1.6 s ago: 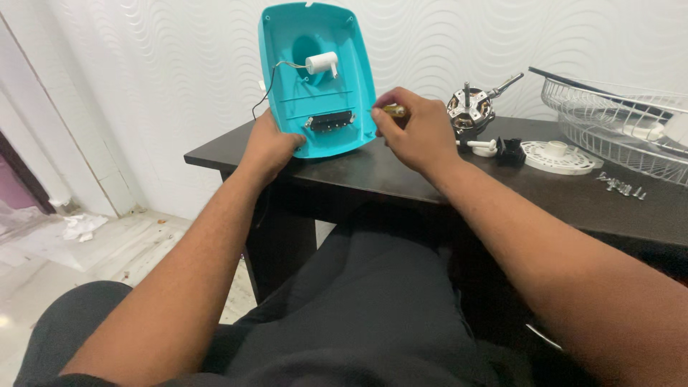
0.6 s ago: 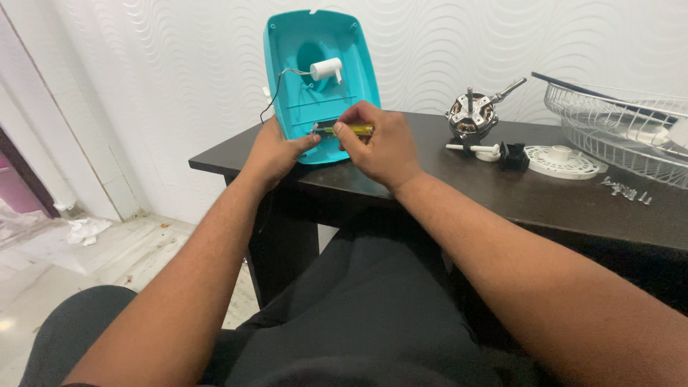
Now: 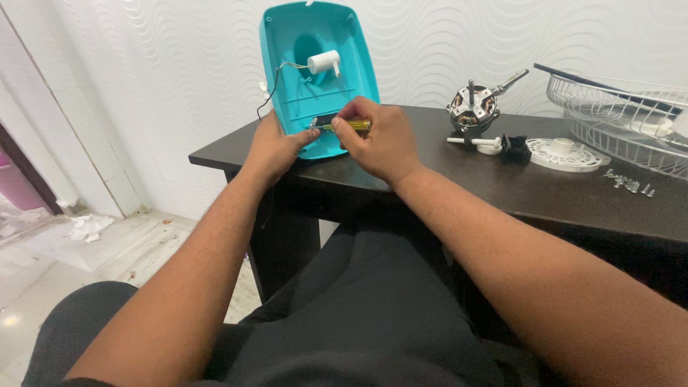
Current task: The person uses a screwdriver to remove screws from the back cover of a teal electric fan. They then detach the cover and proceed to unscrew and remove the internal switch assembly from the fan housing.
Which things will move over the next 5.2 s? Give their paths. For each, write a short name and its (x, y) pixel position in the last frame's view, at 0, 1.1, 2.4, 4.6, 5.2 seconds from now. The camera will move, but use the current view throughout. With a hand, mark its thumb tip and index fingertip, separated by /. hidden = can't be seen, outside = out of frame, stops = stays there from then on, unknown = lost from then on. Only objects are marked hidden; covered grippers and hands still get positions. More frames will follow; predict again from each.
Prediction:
left hand: (316, 134)/(303, 113) (310, 135)/(291, 103) (305, 133)/(289, 103) (302, 139)/(301, 114) (300, 140)/(298, 116)

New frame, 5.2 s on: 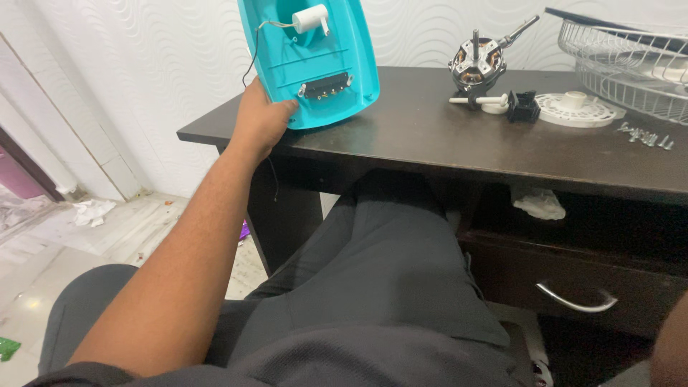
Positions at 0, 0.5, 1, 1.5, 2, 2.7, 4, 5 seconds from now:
teal fan base housing: (310, 49) (296, 38) (307, 39) (308, 37) (308, 0) outside (333, 58) (351, 32)
yellow screwdriver: hidden hidden (369, 57) (370, 82) (353, 58) (356, 143) (365, 96) (367, 89)
black switch assembly with white buttons: (326, 86) (315, 81) (326, 85) (326, 81) (325, 55) (336, 24) (341, 104) (355, 81)
left hand: (292, 106)/(288, 80) (289, 98)/(287, 70) (295, 101)/(288, 72) (295, 98)/(285, 73) (294, 77)/(284, 49) (273, 52)/(259, 17) (309, 112)/(308, 82) (340, 97)/(339, 79)

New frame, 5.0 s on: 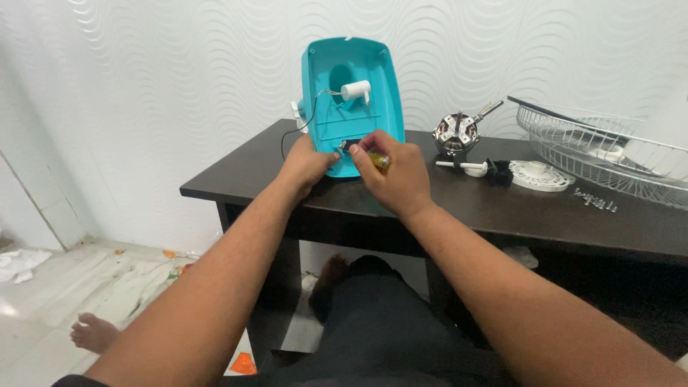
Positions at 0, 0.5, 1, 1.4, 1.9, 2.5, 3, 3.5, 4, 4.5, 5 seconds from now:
yellow screwdriver: (376, 158) (373, 158) (377, 157) (379, 156) (371, 163) (377, 165) (380, 159) (373, 166) (376, 161) (394, 151) (379, 169)
right hand: (354, 150)/(364, 153) (355, 153)/(364, 148) (357, 148)/(363, 150) (356, 144)/(362, 151) (356, 160)/(358, 155) (359, 153)/(367, 154) (360, 150)/(362, 148) (356, 163)/(354, 154) (358, 161)/(360, 156) (380, 151)/(377, 141) (380, 173)/(371, 169)

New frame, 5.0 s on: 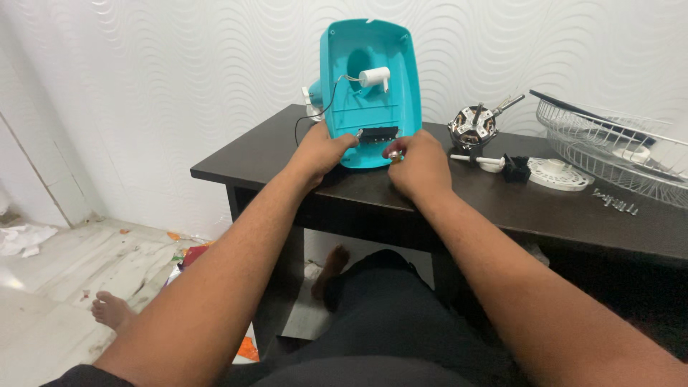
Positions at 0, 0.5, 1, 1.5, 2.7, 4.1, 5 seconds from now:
yellow screwdriver: (396, 156) (379, 172) (371, 178) stops
right hand: (396, 161)/(387, 156) (390, 169)/(380, 162) (363, 147)/(366, 137) (358, 141)/(365, 137) stops

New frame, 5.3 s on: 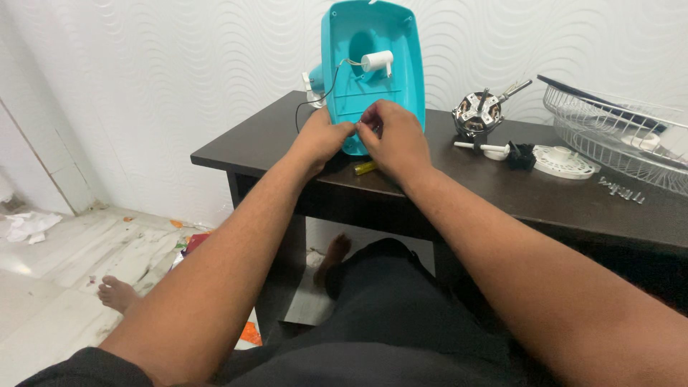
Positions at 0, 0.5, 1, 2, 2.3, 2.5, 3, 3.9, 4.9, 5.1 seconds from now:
small silver screw: (358, 124) (362, 123) hidden hidden hidden hidden (628, 207) hidden hidden hidden
right hand: (359, 125)/(368, 120) (363, 127)/(370, 120) (370, 121)/(379, 118) (448, 148)/(455, 144) (578, 198)/(589, 196) (628, 212)/(643, 208) (645, 225)/(650, 216) (601, 216)/(622, 216) (570, 204)/(616, 209) (566, 200)/(616, 203)

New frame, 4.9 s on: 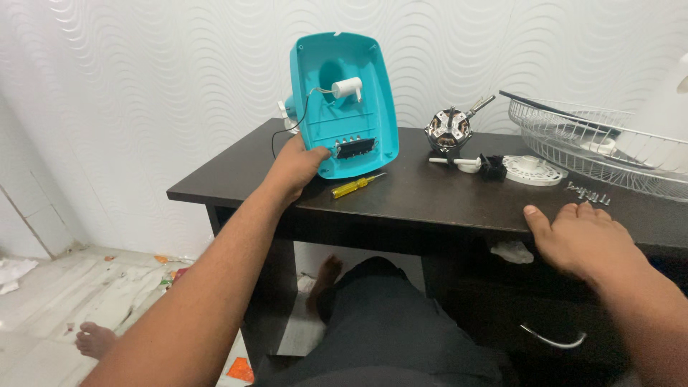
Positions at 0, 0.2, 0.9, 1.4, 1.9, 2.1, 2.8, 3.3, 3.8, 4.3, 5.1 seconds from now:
black switch assembly with white buttons: (355, 148) (355, 150) (354, 147) (354, 147) (353, 149) (353, 151) (345, 152) (347, 150) (346, 147) (346, 145) (356, 128)
left hand: (328, 151)/(329, 138) (326, 153)/(326, 141) (327, 151)/(328, 141) (327, 152)/(326, 142) (325, 154)/(326, 142) (326, 153)/(327, 139) (313, 157)/(318, 137) (313, 155)/(317, 137) (313, 155)/(320, 138) (314, 154)/(319, 137) (317, 139)/(300, 130)
right hand: (534, 212)/(576, 214) (530, 208)/(574, 208) (531, 208)/(567, 204) (526, 206)/(563, 205) (527, 207)/(561, 200) (510, 207)/(536, 203) (354, 153)/(348, 122) (351, 168)/(348, 141) (351, 158)/(349, 139) (353, 154)/(350, 137) (355, 129)/(358, 121)

